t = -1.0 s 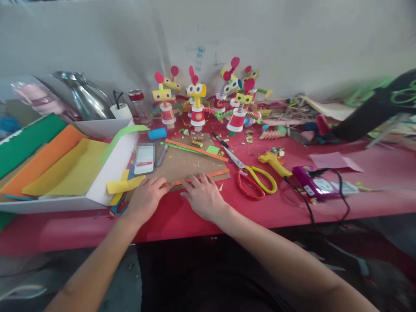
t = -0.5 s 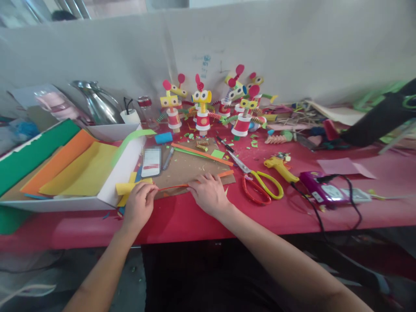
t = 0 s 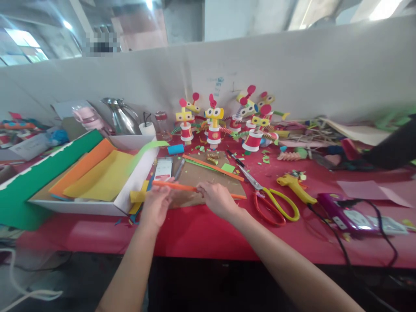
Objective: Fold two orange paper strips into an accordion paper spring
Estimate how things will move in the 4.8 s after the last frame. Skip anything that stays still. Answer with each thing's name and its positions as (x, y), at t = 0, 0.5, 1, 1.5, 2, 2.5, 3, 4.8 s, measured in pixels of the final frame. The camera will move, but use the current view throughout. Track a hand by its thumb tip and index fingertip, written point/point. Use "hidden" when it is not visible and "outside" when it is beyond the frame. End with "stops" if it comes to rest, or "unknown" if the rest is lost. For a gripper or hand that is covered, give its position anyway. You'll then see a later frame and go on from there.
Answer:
orange paper strip: (196, 189) (185, 177) (187, 178) (188, 176) (177, 176) (178, 174) (185, 190) (180, 206)
yellow hot glue gun: (294, 185) (294, 185) (294, 185) (294, 185) (294, 185) (294, 185) (294, 185) (245, 186)
left hand: (172, 186)/(169, 180) (189, 173)/(186, 173) (183, 172)/(180, 173) (188, 172)/(187, 173) (165, 167)/(161, 168) (160, 166)/(157, 168) (184, 179)/(187, 167) (205, 191)/(207, 191)
right hand: (202, 190)/(198, 192) (195, 182)/(194, 186) (193, 183)/(195, 190) (194, 180)/(192, 185) (200, 183)/(203, 193) (216, 183)/(214, 187) (222, 185)/(216, 186) (239, 197)/(239, 188)

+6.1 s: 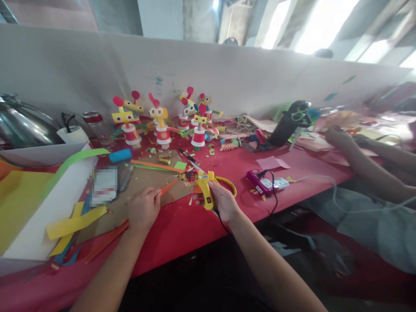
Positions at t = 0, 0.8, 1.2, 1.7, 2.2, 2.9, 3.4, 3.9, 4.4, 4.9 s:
orange paper strip: (133, 218) (133, 219) (132, 220) (132, 221) (131, 221) (131, 221) (133, 219) (133, 212) (131, 208) (125, 211)
yellow hot glue gun: (203, 184) (203, 186) (202, 186) (190, 185) (186, 184) (186, 183) (216, 167) (223, 170) stops
right hand: (208, 183)/(199, 182) (208, 208)/(199, 188) (205, 203)/(199, 187) (189, 193)/(188, 192) (186, 194)/(189, 194) (187, 192)/(190, 192) (215, 173)/(214, 164) (182, 183)/(178, 167) (170, 184)/(170, 187) (172, 187)/(167, 190)

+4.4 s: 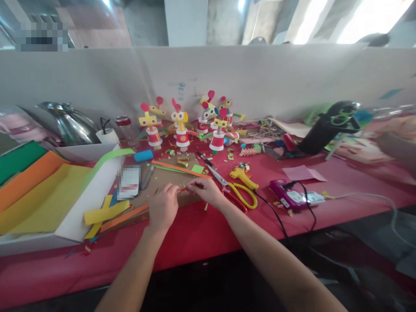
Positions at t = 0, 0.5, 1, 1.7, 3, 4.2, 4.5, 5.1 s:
orange paper strip: (150, 206) (144, 208) (158, 151) (153, 172) (175, 190) (179, 193) (179, 196) (173, 191)
left hand: (178, 191)/(180, 192) (180, 195)/(184, 196) (189, 182)/(190, 182) (164, 175)/(162, 177) (152, 172)/(149, 174) (171, 174)/(170, 173) (158, 173)/(159, 173) (138, 169)/(135, 171)
right hand: (187, 187)/(186, 190) (188, 190)/(183, 192) (189, 183)/(189, 185) (186, 191)/(186, 194) (180, 194)/(175, 198) (172, 187)/(175, 194) (173, 192)/(175, 198) (175, 192)/(175, 199)

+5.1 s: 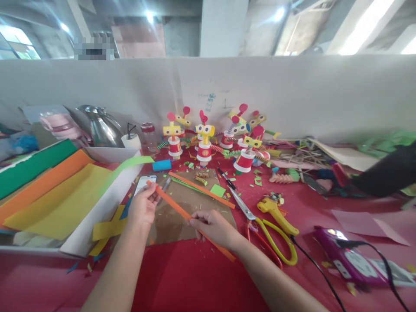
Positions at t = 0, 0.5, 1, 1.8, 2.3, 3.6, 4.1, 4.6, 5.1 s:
orange paper strip: (188, 218) (160, 185) (144, 191) (133, 186) (140, 185) (160, 185) (147, 182) (141, 181) (148, 190)
orange paper strip: (202, 190) (202, 190) (202, 190) (198, 184) (255, 162) (203, 161) (204, 166) (212, 151) (233, 157)
left hand: (155, 184)/(152, 185) (177, 184)/(174, 184) (192, 195)/(190, 194) (183, 188)/(183, 192) (201, 202)/(199, 199) (209, 211)/(210, 212) (204, 203)/(204, 206) (196, 200)/(196, 197) (202, 205)/(198, 200)
right hand: (191, 221)/(190, 229) (200, 208)/(199, 217) (201, 205)/(201, 216) (228, 203)/(225, 203) (213, 198)/(212, 199) (207, 203)/(207, 209) (207, 203)/(209, 210) (206, 203)/(208, 213) (207, 204)/(205, 205)

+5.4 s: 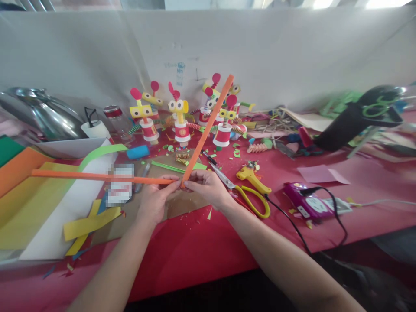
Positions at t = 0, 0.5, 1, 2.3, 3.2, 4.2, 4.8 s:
orange paper strip: (110, 178) (124, 178) (121, 179) (105, 186) (123, 183) (104, 195) (247, 170)
orange paper strip: (207, 130) (191, 127) (189, 133) (200, 113) (191, 125) (190, 128) (166, 134)

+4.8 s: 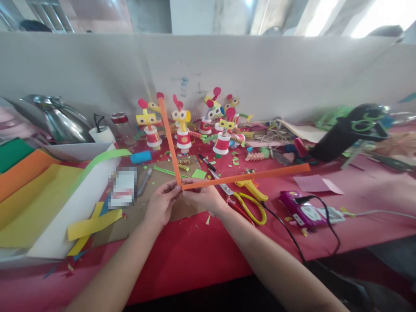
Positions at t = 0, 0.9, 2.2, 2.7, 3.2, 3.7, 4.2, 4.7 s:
orange paper strip: (244, 177) (230, 154) (115, 180) (105, 188) (107, 199) (117, 193) (107, 192) (244, 225)
orange paper strip: (170, 141) (143, 155) (207, 142) (185, 148) (184, 146) (181, 153) (187, 141) (177, 143)
left hand: (183, 187)/(180, 181) (185, 192)/(186, 186) (185, 189)/(182, 186) (176, 190)/(173, 187) (178, 192)/(176, 189) (176, 191)/(173, 187) (177, 195)/(176, 185) (179, 195)/(175, 189)
right hand: (181, 192)/(179, 184) (186, 191)/(186, 184) (188, 187)/(186, 180) (177, 187)/(176, 191) (180, 188)/(179, 192) (178, 190)/(177, 192) (182, 189)/(182, 190) (177, 193)/(178, 193)

